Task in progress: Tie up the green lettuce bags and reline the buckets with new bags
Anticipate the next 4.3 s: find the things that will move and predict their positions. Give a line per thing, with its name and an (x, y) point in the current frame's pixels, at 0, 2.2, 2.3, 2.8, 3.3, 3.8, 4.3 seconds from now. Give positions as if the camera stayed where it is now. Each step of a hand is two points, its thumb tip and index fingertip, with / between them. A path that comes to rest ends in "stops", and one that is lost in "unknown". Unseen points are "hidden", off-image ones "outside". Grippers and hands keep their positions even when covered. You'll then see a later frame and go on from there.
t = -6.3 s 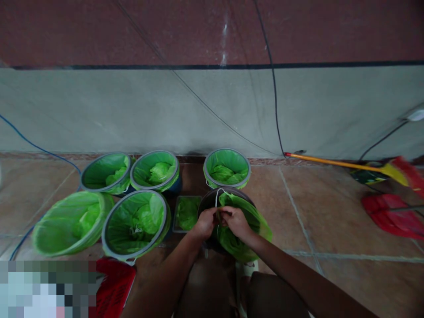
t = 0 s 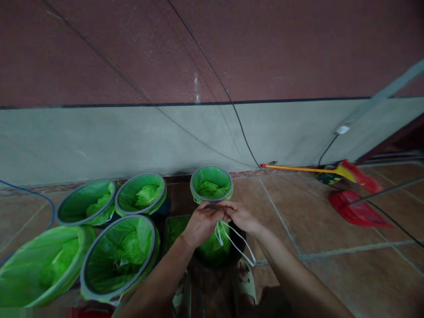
left hand: (218, 218)/(223, 220) (208, 203)/(206, 214) (210, 201)/(205, 213) (221, 214)/(221, 223) (216, 208)/(216, 211) (213, 214)/(219, 213) (218, 210)/(218, 210)
right hand: (222, 211)/(215, 208) (242, 187)/(241, 190) (239, 192)/(237, 195) (222, 208)/(218, 200) (219, 217)/(224, 224) (221, 212)/(216, 214) (215, 209)/(216, 216)

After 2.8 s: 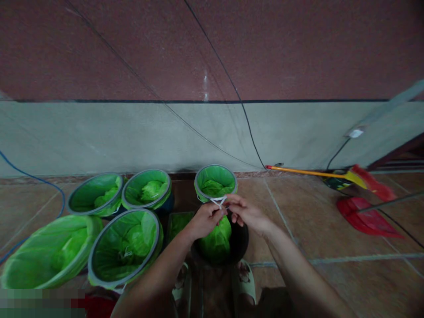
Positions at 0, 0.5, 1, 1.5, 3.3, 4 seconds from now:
green bag with white drawstring: (216, 236) (213, 237) (214, 236) (216, 238) (208, 220) (178, 181)
left hand: (226, 212)/(225, 220) (221, 205)/(221, 209) (217, 211)/(224, 211) (223, 207)/(223, 207) (182, 192)/(181, 190) (184, 197)/(180, 192)
right hand: (227, 206)/(223, 198) (224, 214)/(228, 222) (225, 210)/(220, 212) (220, 206)/(221, 213) (210, 191)/(210, 195) unknown

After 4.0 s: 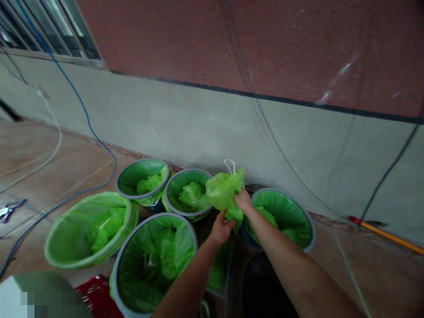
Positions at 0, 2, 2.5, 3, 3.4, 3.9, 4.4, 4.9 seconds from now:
green bag with white drawstring: (227, 193) (227, 203) stops
green plastic liner bag: hidden (220, 237) (265, 254) outside outside outside (330, 297) (379, 294)

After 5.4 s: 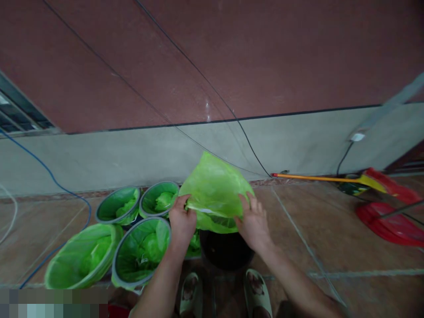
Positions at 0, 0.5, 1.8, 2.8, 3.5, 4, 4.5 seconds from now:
green plastic liner bag: (216, 193) (220, 214) (211, 208) (217, 206) (224, 187) (232, 204) (221, 238)
left hand: (190, 206)/(193, 196) (189, 212)/(195, 197) (212, 216)/(216, 203) (199, 214)/(206, 214) (170, 210)/(171, 201) (169, 225)/(173, 211) (170, 231)/(172, 232)
right hand: (239, 216)/(240, 197) (248, 204)/(239, 197) (236, 214)/(235, 214) (241, 206)/(239, 206) (293, 195)/(289, 187) (292, 248)/(281, 249) (259, 291)/(248, 284)

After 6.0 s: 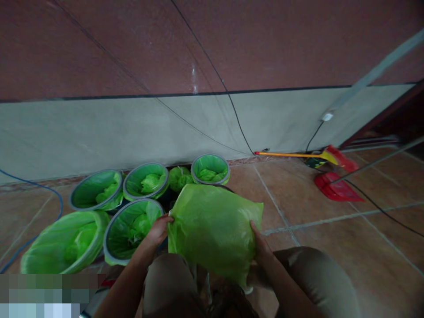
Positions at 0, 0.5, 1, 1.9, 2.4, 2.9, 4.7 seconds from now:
green plastic liner bag: (215, 230) (222, 231) (233, 222) (219, 232) (192, 215) (206, 218) (218, 211)
left hand: (175, 221)/(176, 215) (170, 212)/(168, 195) (171, 209)/(174, 192) (145, 203)/(143, 201) (159, 192)/(155, 191) (208, 194)/(205, 194) (201, 205)/(196, 193)
right hand: (252, 221)/(239, 226) (275, 215)/(269, 217) (293, 250)/(280, 221) (271, 201)/(268, 200) (228, 202)/(225, 200) (214, 201)/(217, 204) (231, 198)/(230, 202)

